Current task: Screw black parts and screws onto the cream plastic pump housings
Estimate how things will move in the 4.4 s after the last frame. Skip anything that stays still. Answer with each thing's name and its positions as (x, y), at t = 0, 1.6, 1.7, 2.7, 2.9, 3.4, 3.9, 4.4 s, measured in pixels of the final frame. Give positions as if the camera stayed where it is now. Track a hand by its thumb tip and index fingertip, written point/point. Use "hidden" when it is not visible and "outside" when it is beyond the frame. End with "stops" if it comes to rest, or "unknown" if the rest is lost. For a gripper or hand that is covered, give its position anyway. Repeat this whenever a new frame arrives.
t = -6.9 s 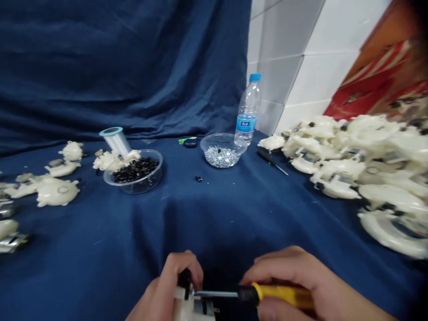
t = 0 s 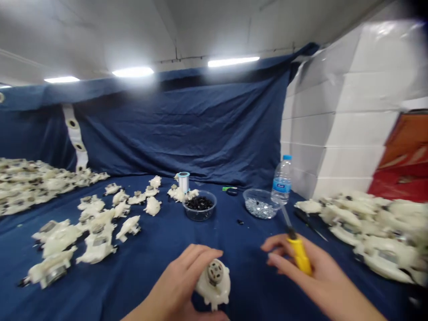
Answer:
yellow-handled screwdriver: (296, 246) (265, 268) (255, 278) (250, 270) stops
cream pump housing with motor: (214, 281) (235, 285) (231, 287) (230, 279) stops
right hand: (271, 254)/(270, 247) (249, 320)/(249, 272) outside/(238, 275) (247, 305)/(227, 253) (246, 302)/(227, 253) (241, 295)/(227, 256) (242, 298)/(227, 256) (243, 300)/(227, 254)

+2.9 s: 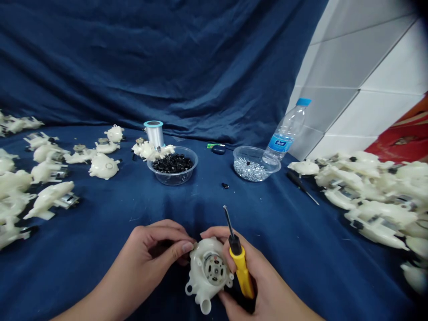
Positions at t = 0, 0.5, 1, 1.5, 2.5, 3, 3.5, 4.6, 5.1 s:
yellow-handled screwdriver: (238, 256) (237, 252) (237, 253) (236, 253) (254, 154) (254, 153) (277, 143) (225, 214) (221, 218)
cream pump housing with motor: (209, 270) (208, 270) (210, 270) (210, 272) (217, 275) (217, 279) (214, 283) (211, 278) (210, 279)
small black plastic part: hidden hidden hidden hidden hidden hidden (191, 256) (195, 246) (193, 245)
left hand: (195, 241)/(200, 250) (197, 240)/(208, 247) (197, 240)/(202, 249) (193, 240)/(203, 244) (190, 255)/(203, 261) (190, 257)/(210, 256) (189, 259)/(215, 259) (194, 252)/(202, 250) (194, 251)/(199, 232)
right hand: (227, 292)/(208, 237) (222, 286)/(207, 238) (223, 291)/(207, 239) (224, 293)/(207, 237) (242, 159)/(244, 156) (241, 159)/(243, 157) (252, 146)/(252, 145) (191, 259)/(231, 228) (185, 252)/(227, 231)

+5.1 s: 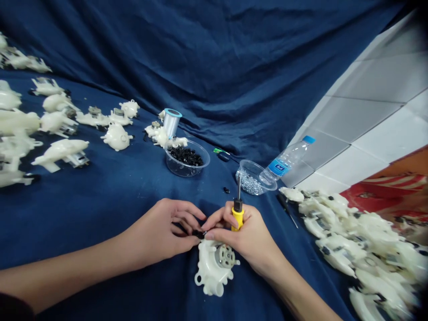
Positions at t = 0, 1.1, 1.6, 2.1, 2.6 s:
yellow-handled screwdriver: (237, 215) (233, 215) (238, 223) (247, 233) (249, 233)
cream pump housing with motor: (216, 265) (219, 270) (223, 285) (228, 295) (230, 290)
small black plastic part: (199, 234) (200, 239) (207, 254) (209, 267) (209, 261)
small silver screw: hidden hidden (215, 257) (219, 272) (219, 265)
left hand: (201, 239)/(205, 224) (204, 244)/(212, 231) (199, 252)/(214, 253) (202, 266)/(219, 275) (200, 256)/(219, 266)
right hand: (202, 237)/(237, 228) (204, 248)/(233, 228) (219, 276)/(240, 238) (228, 298)/(244, 247) (226, 286)/(247, 245)

